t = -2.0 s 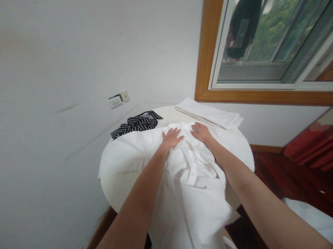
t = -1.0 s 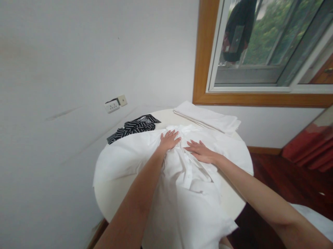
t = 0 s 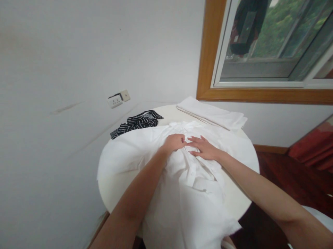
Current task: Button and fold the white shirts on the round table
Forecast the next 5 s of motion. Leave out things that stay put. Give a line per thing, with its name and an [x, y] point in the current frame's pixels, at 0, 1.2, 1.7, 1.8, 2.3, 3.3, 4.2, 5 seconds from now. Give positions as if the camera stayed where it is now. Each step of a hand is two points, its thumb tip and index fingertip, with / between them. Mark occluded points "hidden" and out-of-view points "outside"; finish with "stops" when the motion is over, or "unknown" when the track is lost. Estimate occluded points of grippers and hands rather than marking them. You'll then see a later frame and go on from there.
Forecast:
white button-up shirt: [188, 176] [189, 175] [182, 174] [183, 175] [184, 171] [185, 163] stops
left hand: [185, 143]/[184, 143] [180, 135]/[179, 131] [158, 130]/[157, 128] [158, 128]/[156, 128] [160, 129]/[159, 128] [176, 145]/[177, 139] [175, 153]/[180, 143] [178, 168]/[184, 161]
right hand: [190, 154]/[186, 146] [196, 138]/[198, 131] [215, 125]/[212, 126] [215, 125]/[214, 126] [214, 124]/[213, 122] [193, 138]/[192, 136] [218, 141]/[217, 142] [203, 136]/[201, 131]

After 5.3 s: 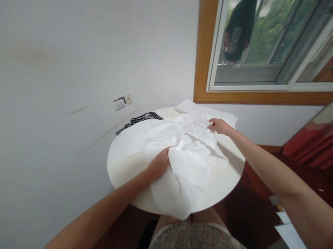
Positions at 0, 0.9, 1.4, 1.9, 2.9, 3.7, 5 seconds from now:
white button-up shirt: [181, 155] [181, 155] [182, 153] [184, 155] [186, 163] [185, 165] [185, 168]
left hand: [171, 158]/[178, 151] [173, 159]/[177, 155] [173, 162]/[179, 155] [169, 159]/[175, 154] [185, 159]/[177, 162] [183, 161]/[178, 157] [183, 143]/[185, 139]

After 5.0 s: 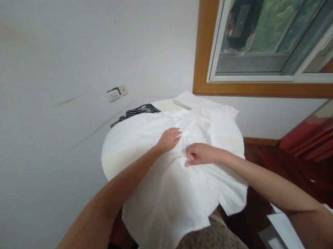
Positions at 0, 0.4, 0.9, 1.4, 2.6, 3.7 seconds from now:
left hand: [180, 138]/[182, 134] [181, 141]/[182, 133] [179, 137]/[182, 131] [180, 141]/[180, 133] [179, 139]/[178, 132] [178, 127]/[178, 124]
right hand: [187, 165]/[190, 160] [189, 161]/[191, 157] [188, 158]/[191, 159] [185, 133]/[184, 131] [183, 133]/[183, 128] [183, 125]/[180, 124]

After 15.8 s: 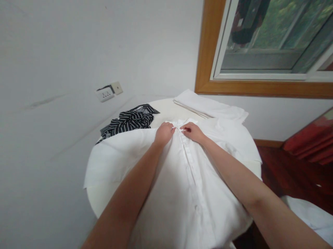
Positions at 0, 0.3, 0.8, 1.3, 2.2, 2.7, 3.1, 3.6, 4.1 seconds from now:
left hand: [175, 128]/[174, 129] [175, 125]/[175, 129] [166, 126]/[167, 122] [162, 126]/[158, 125] [163, 124]/[165, 120] [171, 137]/[170, 130] [173, 133]/[175, 131] [176, 134]/[179, 133] [179, 134]/[179, 134]
right hand: [183, 132]/[180, 130] [182, 133]/[178, 132] [200, 123]/[196, 119] [200, 119]/[200, 117] [191, 117]/[189, 115] [188, 136]/[188, 128] [183, 134]/[184, 134] stops

